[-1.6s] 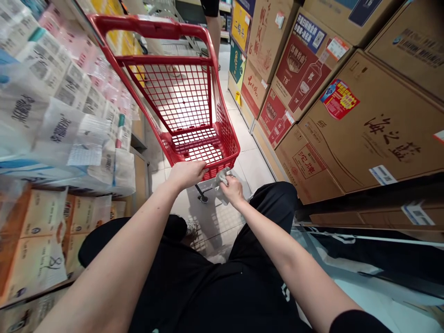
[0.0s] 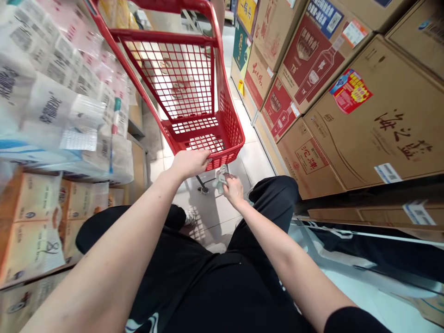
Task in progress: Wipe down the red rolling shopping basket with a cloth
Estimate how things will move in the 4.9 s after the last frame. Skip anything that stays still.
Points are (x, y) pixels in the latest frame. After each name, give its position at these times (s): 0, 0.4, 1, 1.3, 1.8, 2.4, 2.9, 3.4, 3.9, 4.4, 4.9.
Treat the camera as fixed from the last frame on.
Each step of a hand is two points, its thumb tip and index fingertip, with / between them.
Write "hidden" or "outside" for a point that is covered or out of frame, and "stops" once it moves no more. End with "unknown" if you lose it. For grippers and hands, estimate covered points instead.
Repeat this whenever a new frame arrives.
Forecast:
grey-white cleaning cloth: (222, 178) (220, 173) (220, 177) (221, 173) (218, 171) (216, 172) (216, 176) (217, 175) (207, 175) (206, 174) (211, 169)
left hand: (211, 162)/(206, 162) (213, 162)/(208, 162) (212, 161)/(208, 161) (213, 161)/(208, 161) (212, 160)/(208, 161) (213, 161)/(209, 162) (219, 159)/(214, 154) (204, 160)/(208, 160) (202, 160)/(203, 162) (203, 159)/(203, 160) (211, 157)/(208, 159)
right hand: (225, 183)/(222, 175) (220, 178)/(217, 171) (224, 176)/(222, 173) (223, 176)/(221, 172) (218, 173)/(219, 170) (214, 177)/(213, 174) (216, 179)/(214, 175) (219, 181)/(217, 176) (210, 180)/(209, 173) (210, 177)/(208, 173) (211, 175)/(210, 171)

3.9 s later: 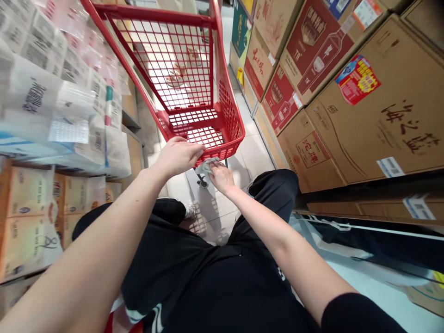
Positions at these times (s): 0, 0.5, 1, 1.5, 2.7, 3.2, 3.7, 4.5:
grey-white cleaning cloth: (207, 168) (206, 168) (211, 162) (213, 163) (212, 169) (219, 170) (231, 165) (227, 165)
left hand: (202, 153)/(203, 155) (203, 152)/(203, 153) (211, 150)/(208, 151) (215, 149)/(214, 149) (216, 149)/(214, 151) (218, 150)/(215, 151) stops
right hand: (210, 173)/(209, 166) (210, 170)/(208, 166) (211, 169)/(210, 164) (217, 173)/(214, 165) (218, 175)/(213, 170) (224, 172)/(220, 169) (234, 161)/(232, 159) (229, 169)/(225, 164)

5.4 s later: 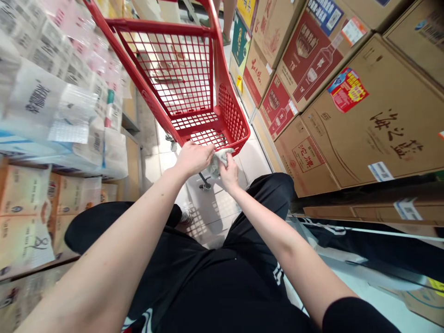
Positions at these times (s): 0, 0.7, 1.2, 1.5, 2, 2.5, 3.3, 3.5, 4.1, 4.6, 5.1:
grey-white cleaning cloth: (220, 160) (236, 141) (229, 147) (239, 144) (231, 158) (224, 162) (226, 169) (223, 171) (221, 174) (213, 169) (240, 151)
left hand: (215, 153)/(211, 156) (200, 148)/(198, 153) (204, 151)/(201, 156) (210, 157)/(207, 159) (216, 155)/(210, 159) (217, 155)/(213, 158) (219, 154)/(217, 158) stops
right hand: (224, 159)/(223, 152) (235, 143)/(234, 137) (223, 150)/(223, 143) (234, 147)/(234, 140) (230, 164)/(231, 158) (222, 169)/(219, 163) (228, 173)/(226, 166) (226, 176)/(222, 168) (223, 178)/(220, 172) (220, 167)/(217, 165) (243, 151)/(243, 145)

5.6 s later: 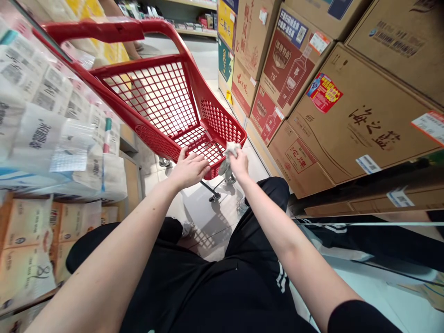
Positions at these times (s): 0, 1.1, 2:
red rolling shopping basket: (179, 118) (187, 121) (189, 124)
left hand: (210, 168)/(206, 171) (205, 156)/(205, 152) (222, 156)/(220, 155)

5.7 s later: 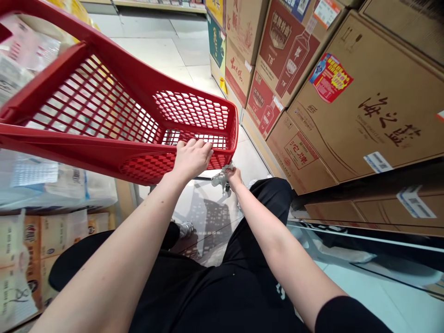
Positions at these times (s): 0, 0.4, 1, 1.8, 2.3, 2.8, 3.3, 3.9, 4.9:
red rolling shopping basket: (160, 128) (158, 128) (153, 129) (135, 132) (137, 141) (134, 146) (135, 145) (137, 145) (137, 139)
grey-white cleaning cloth: (223, 178) (221, 173) (226, 166) (199, 160) (222, 163) (211, 163) (208, 164) (209, 163) (207, 159)
left hand: (213, 152)/(210, 151) (212, 152)/(210, 151) (210, 154)/(210, 147) (175, 155)/(181, 147) (176, 163)/(189, 148) (146, 162)/(153, 160) (152, 163)/(161, 159) (156, 163)/(164, 159) (149, 160)/(147, 161)
right hand: (227, 170)/(225, 169) (230, 165)/(229, 164) (234, 162)/(231, 159) (198, 158)/(197, 153) (225, 158)/(222, 154) (205, 161)/(203, 155) (208, 159)/(205, 155) (206, 160)/(204, 155) (208, 160)/(204, 152)

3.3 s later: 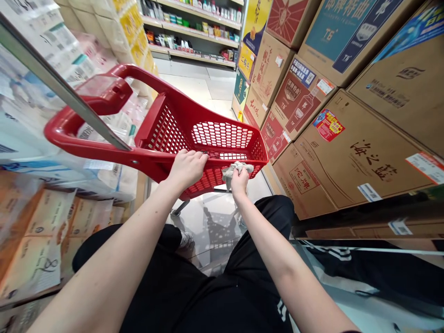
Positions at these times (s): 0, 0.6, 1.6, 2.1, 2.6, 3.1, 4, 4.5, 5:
grey-white cleaning cloth: (235, 172) (236, 171) (235, 168) (223, 169) (259, 165) (231, 161) (231, 161) (214, 160) (219, 162)
left hand: (203, 163)/(206, 162) (205, 164)/(208, 163) (203, 161)/(199, 162) (208, 161)/(202, 161) (207, 161)/(202, 162) (204, 161)/(202, 162) (201, 162)/(202, 161) (188, 159)/(188, 160) (188, 161)/(191, 160)
right hand: (236, 168)/(234, 165) (235, 169)/(233, 165) (236, 169)/(233, 162) (224, 168)/(220, 162) (259, 166)/(257, 162) (232, 167)/(228, 156) (237, 163)/(232, 153) (222, 161)/(217, 153) (222, 164)/(218, 153)

